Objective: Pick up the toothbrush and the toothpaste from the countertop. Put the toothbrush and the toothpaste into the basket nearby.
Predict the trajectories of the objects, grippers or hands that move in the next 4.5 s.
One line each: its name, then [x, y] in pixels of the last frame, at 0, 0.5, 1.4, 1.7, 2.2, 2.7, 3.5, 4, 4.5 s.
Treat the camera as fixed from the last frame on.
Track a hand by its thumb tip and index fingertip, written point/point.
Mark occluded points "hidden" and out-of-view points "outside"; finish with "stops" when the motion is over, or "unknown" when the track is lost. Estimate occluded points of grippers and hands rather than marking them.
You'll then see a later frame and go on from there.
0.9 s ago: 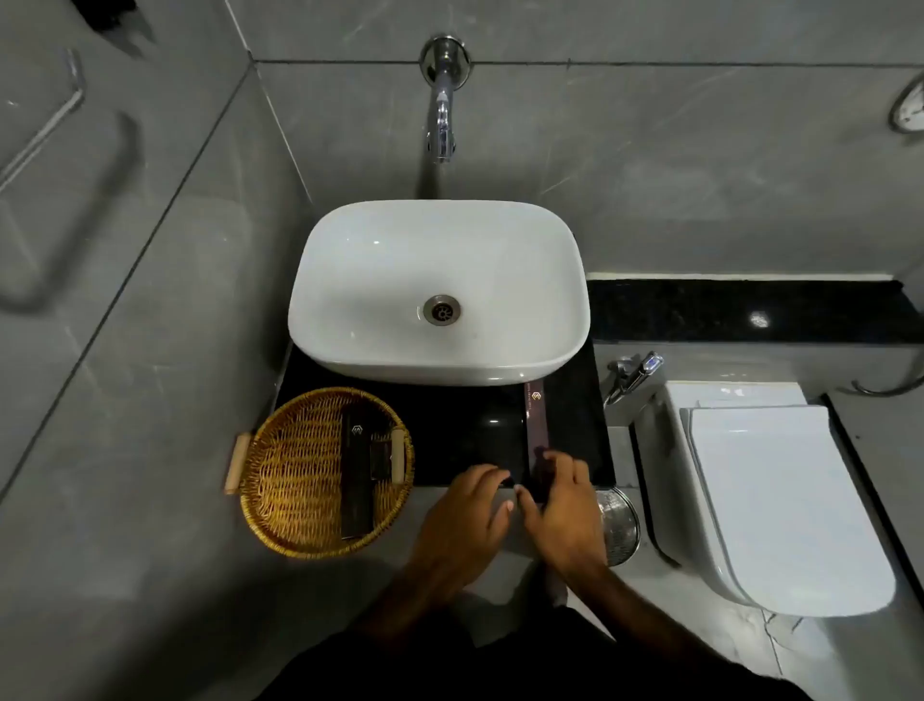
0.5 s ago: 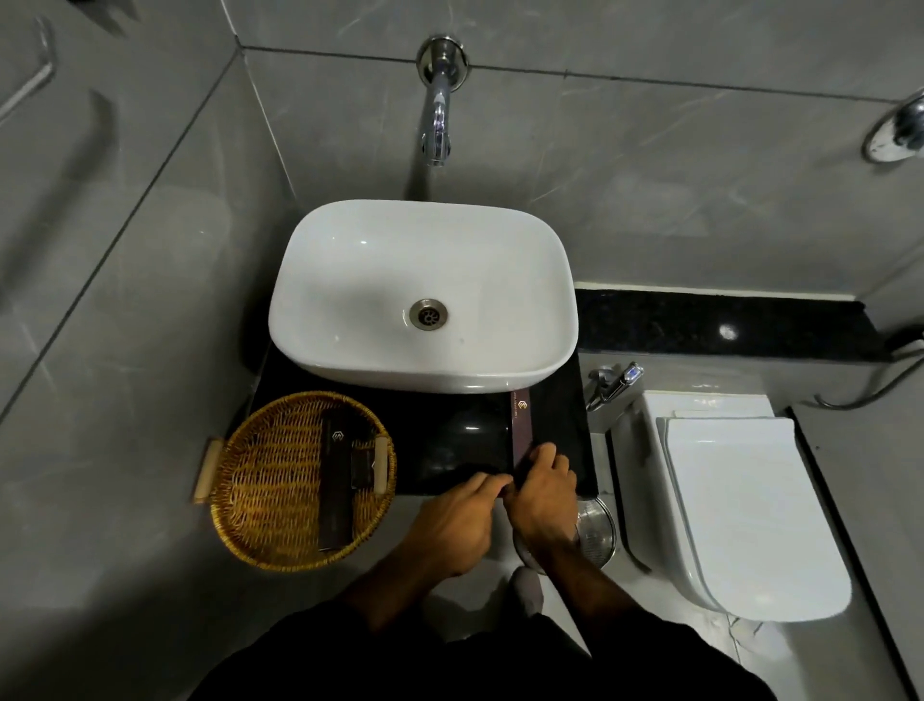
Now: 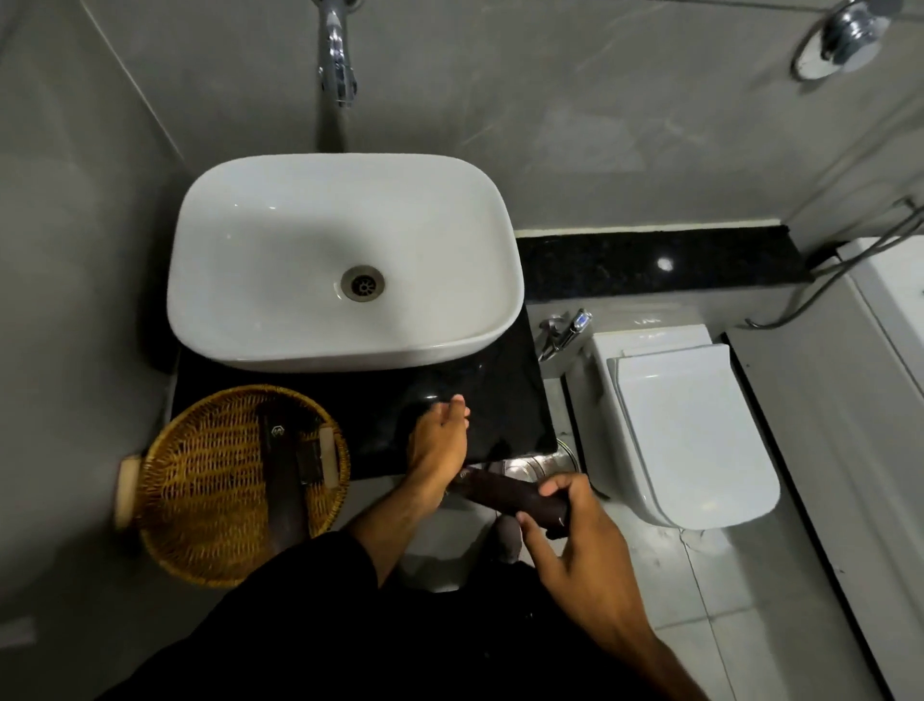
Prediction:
long dark brown cardboard box: [508, 494] [538, 399] [684, 386] [705, 442] [605, 457] hidden hidden hidden hidden
white toothbrush: hidden hidden [527, 407] [547, 415] [540, 430] [558, 486] [467, 443] [271, 521] [241, 491]
small red and blue toothpaste tube: hidden hidden [498, 413] [515, 418] [506, 429] [522, 458] [414, 415] [208, 496] [196, 475]
left hand: [457, 397]/[467, 411] [466, 391]/[478, 399] [495, 398]/[497, 409] [512, 396]/[513, 407] [501, 402]/[508, 413] [519, 384]/[528, 420] [399, 378]/[414, 367] [208, 463]/[200, 466] [207, 475]/[179, 472]
right hand: [517, 519]/[539, 498] [538, 410]/[583, 347] [680, 430]/[660, 418] [631, 448]/[645, 436] [596, 483]/[628, 475] [569, 444]/[543, 468] [483, 412]/[427, 470] [262, 507]/[257, 508] [235, 480]/[249, 463]

